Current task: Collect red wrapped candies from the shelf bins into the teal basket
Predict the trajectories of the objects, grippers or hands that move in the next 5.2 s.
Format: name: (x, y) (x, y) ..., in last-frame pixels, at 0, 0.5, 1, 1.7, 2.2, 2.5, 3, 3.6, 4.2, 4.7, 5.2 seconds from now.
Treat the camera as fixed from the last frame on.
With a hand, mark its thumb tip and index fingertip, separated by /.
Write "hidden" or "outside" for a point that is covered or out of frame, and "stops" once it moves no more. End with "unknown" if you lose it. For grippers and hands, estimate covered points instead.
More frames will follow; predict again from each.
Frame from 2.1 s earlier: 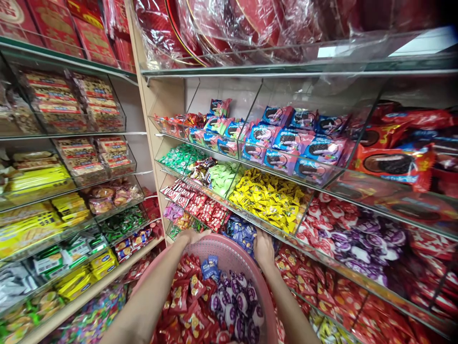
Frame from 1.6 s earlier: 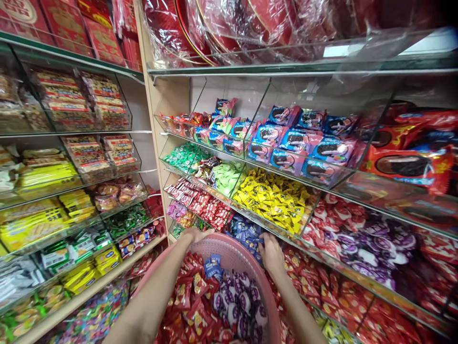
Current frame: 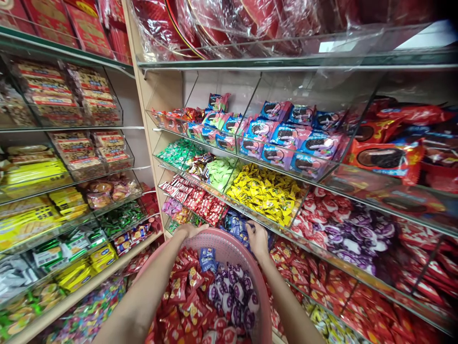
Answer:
blue wrapped candy: (251, 228) (229, 244) (222, 255) (220, 255) (221, 256) hidden hidden hidden hidden hidden hidden
blue wrapped candy: hidden hidden hidden hidden (246, 238) (219, 252) (221, 255) hidden hidden hidden hidden
blue wrapped candy: hidden hidden hidden hidden hidden hidden hidden hidden (227, 239) (218, 250) (219, 251)
right hand: (248, 224)/(246, 223) (232, 234)/(232, 239) (228, 249)/(224, 249) (246, 236)/(244, 234) (247, 240)/(243, 238) (222, 243)/(220, 250) (231, 240)/(228, 234) (247, 236)/(251, 227) (228, 242)/(226, 235) (217, 253)/(215, 247) (217, 252)/(217, 242)

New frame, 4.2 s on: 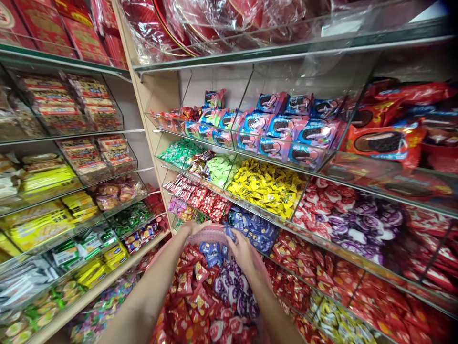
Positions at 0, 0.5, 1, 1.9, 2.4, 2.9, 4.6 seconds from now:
blue wrapped candy: (230, 234) (222, 245) (223, 246) (222, 249) hidden hidden hidden
blue wrapped candy: hidden hidden hidden hidden (238, 235) (221, 252) hidden
right hand: (231, 237)/(229, 230) (221, 248)/(219, 242) (222, 247)/(222, 238) (259, 239)/(256, 234) (238, 235)/(236, 236) (221, 241)/(223, 240) (235, 228)/(237, 227)

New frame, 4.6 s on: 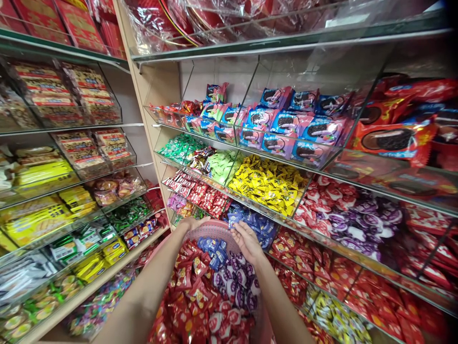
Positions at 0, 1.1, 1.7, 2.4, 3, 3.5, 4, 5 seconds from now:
blue wrapped candy: hidden hidden (240, 215) (228, 224) (208, 244) hidden hidden hidden
right hand: (235, 224)/(238, 224) (212, 236)/(213, 236) (239, 217)/(239, 212) (230, 223)/(229, 224) (209, 242)/(206, 239) (203, 243)/(202, 244) (202, 252)/(203, 246) (211, 235)/(209, 230)

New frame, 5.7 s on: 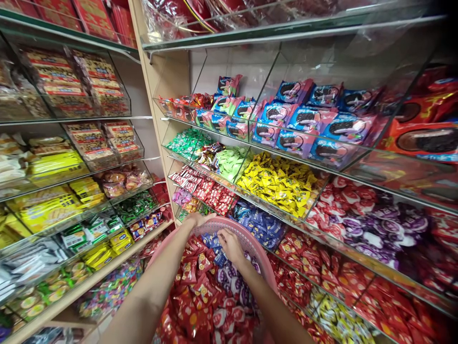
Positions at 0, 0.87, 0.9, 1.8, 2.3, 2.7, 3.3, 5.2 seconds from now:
right hand: (221, 236)/(215, 237) (214, 234)/(211, 239) (215, 233)/(212, 238) (212, 237)/(211, 231) (215, 235)/(210, 232) (207, 239)/(206, 240) (232, 220)/(232, 216) (235, 235)/(232, 239)

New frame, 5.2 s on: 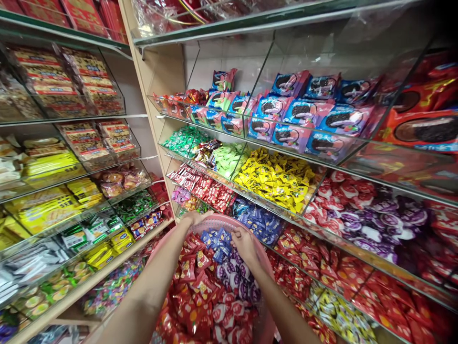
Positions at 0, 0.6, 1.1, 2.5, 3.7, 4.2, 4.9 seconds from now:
blue wrapped candy: hidden hidden hidden (249, 219) (236, 236) (232, 239) hidden
right hand: (234, 233)/(231, 236) (275, 241)/(270, 230) (275, 239)/(268, 233) (248, 220)/(244, 216) (238, 239)/(233, 233) (230, 241)/(232, 235) (248, 222)/(251, 234)

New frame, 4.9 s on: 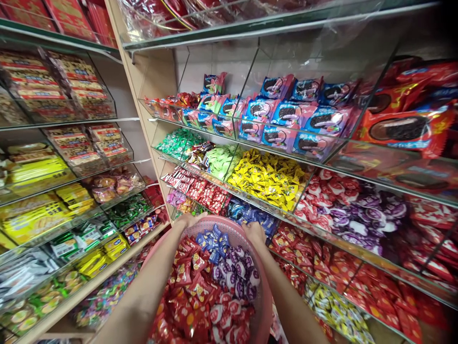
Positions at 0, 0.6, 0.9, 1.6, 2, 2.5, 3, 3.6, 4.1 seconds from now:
blue wrapped candy: hidden (233, 236) (229, 231) (221, 240) hidden hidden hidden hidden hidden
blue wrapped candy: hidden hidden hidden hidden hidden (255, 224) (210, 234) (215, 233) hidden
right hand: (242, 222)/(246, 233) (234, 225)/(236, 233) (229, 237)/(229, 242) (222, 241)/(222, 242) (251, 214)/(251, 221) (263, 211)/(264, 213) (213, 234)/(210, 233) (221, 232)/(216, 225) (255, 225)/(261, 216)

